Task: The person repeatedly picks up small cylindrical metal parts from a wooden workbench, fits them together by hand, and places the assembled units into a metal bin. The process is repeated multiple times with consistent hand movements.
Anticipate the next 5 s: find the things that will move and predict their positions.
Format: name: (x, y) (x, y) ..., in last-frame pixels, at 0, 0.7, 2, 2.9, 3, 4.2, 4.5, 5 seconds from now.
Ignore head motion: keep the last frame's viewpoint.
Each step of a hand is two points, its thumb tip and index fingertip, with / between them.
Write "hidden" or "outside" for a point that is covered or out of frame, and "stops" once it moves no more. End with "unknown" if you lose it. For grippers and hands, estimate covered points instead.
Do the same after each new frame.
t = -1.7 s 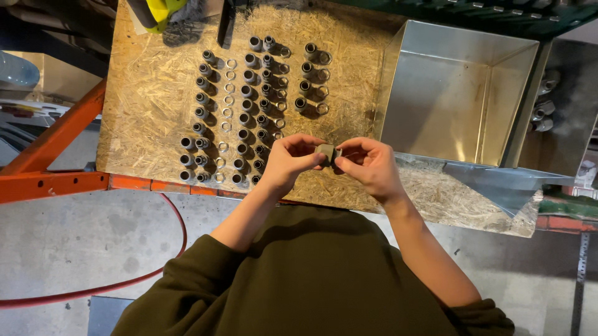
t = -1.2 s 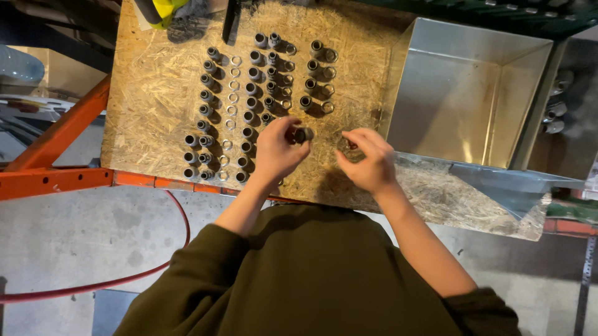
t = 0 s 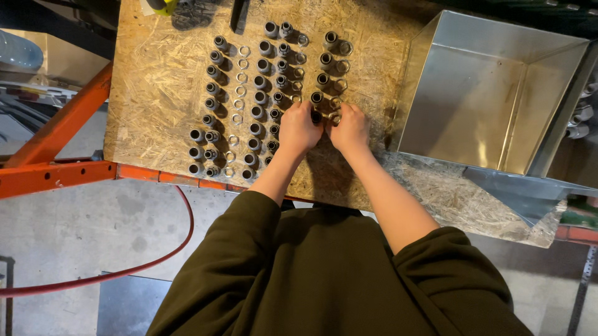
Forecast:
steel hex fitting: hidden hidden (582, 137) (344, 165) (342, 168) (346, 178) stops
metal washer ring: hidden hidden hidden (352, 164) (348, 167) (353, 179) stops
left hand: (320, 124)/(310, 112) (328, 158)/(325, 142) (359, 142)/(361, 133) (348, 176)/(353, 157) (341, 177)/(345, 159) (345, 180)/(343, 167) stops
right hand: (329, 120)/(339, 117) (379, 152)/(383, 137) (569, 136)/(578, 135) (351, 165)/(352, 158) (347, 171)/(348, 161) (349, 192)/(352, 176) stops

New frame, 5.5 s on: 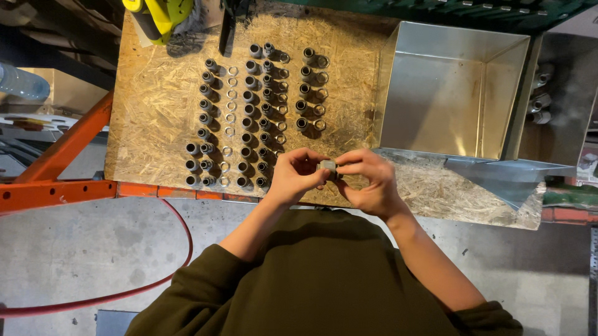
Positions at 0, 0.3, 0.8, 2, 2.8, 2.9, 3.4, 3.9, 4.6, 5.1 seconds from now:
steel hex fitting: (329, 170) (330, 168) (332, 168) (334, 166) (332, 163) (331, 163) (329, 162) stops
metal washer ring: (336, 170) (337, 168) (340, 168) (341, 166) (340, 163) (339, 163) stops
left hand: (329, 172)/(327, 161) (328, 171)/(325, 161) (330, 170)/(327, 160) (332, 170)/(329, 159) (330, 169)/(328, 155) (333, 169)/(330, 152) (335, 167)/(334, 152) stops
right hand: (332, 180)/(334, 169) (332, 179)/(336, 162) (333, 177)/(338, 160) (334, 173)/(342, 166) (333, 176)/(339, 154) (335, 173)/(339, 156) (333, 170)/(337, 156) (333, 169)/(337, 153) (335, 167)/(337, 150) (337, 159)/(333, 152)

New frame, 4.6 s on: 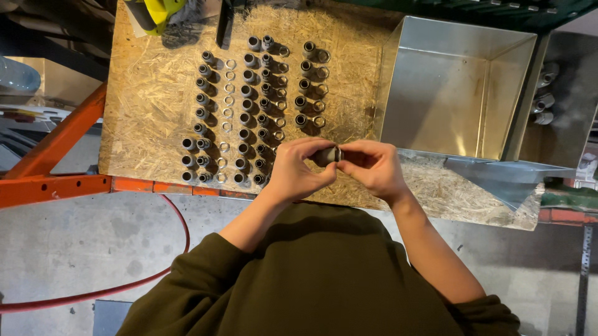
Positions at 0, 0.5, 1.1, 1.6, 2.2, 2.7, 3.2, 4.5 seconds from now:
steel hex fitting: (327, 156) (327, 158) (331, 154) (331, 154) (328, 153) (328, 155) (328, 154) (288, 151)
metal washer ring: (337, 155) (338, 157) (340, 154) (339, 154) (338, 154) (336, 156) (337, 154) (321, 136)
left hand: (337, 163)/(335, 145) (338, 166)/(336, 145) (334, 157)/(330, 141) (334, 155)/(328, 141) (331, 153)/(326, 142) (330, 155)/(326, 142) (331, 156)/(326, 143) (282, 150)/(282, 143)
right hand: (335, 165)/(338, 148) (339, 157)/(334, 150) (335, 167)/(339, 148) (336, 165)/(340, 147) (334, 163)/(337, 145) (332, 168)/(333, 149) (331, 166)/(336, 144) (316, 141)/(320, 128)

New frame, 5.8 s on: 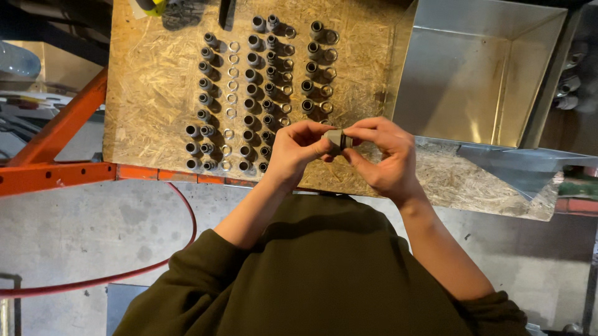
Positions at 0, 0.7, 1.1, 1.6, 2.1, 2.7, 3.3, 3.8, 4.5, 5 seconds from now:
steel hex fitting: (336, 141) (344, 140) (344, 139) (341, 139) (300, 131) (306, 127) stops
steel hex fitting: hidden hidden hidden hidden hidden hidden hidden (557, 105) (559, 116) (352, 126)
left hand: (335, 142)/(333, 129) (336, 130)/(342, 131) (344, 141)/(342, 128) (339, 126)/(341, 134) (314, 139)/(307, 118) (308, 136)/(301, 122) (330, 140)/(332, 123) (355, 133)/(359, 123) (331, 133)/(333, 123) (336, 147)/(336, 120)
right hand: (340, 149)/(346, 134) (351, 147)/(353, 132) (353, 145)/(354, 137) (349, 143)/(350, 132) (348, 139)/(350, 122) (353, 157)/(354, 145) (442, 131)/(445, 122) (549, 116)/(570, 98) (538, 111)/(552, 108) (363, 131)/(363, 118)

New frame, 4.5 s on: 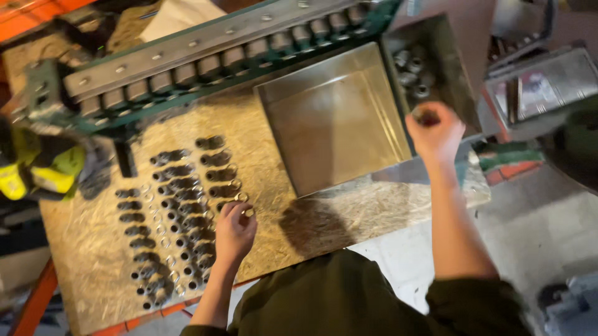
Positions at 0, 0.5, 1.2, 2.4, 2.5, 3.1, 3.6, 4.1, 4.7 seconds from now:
steel hex fitting: (426, 117) (257, 212) (225, 248) (234, 261) (233, 262) (236, 262) (234, 261) (226, 254) (223, 256)
left hand: (252, 219)/(250, 209) (249, 238)/(238, 216) (228, 256)/(216, 239) (240, 263)/(237, 250) (239, 263)/(236, 251) (239, 267)/(233, 253) (237, 265)/(232, 254) (232, 250)/(230, 243) (231, 256)/(227, 244)
right hand: (408, 119)/(417, 113) (267, 212)/(263, 199) (234, 253)/(229, 239) (236, 275)/(231, 258) (234, 277)/(230, 259) (242, 275)/(237, 254) (241, 273)/(238, 254) (231, 270)/(223, 253) (224, 274)/(217, 254)

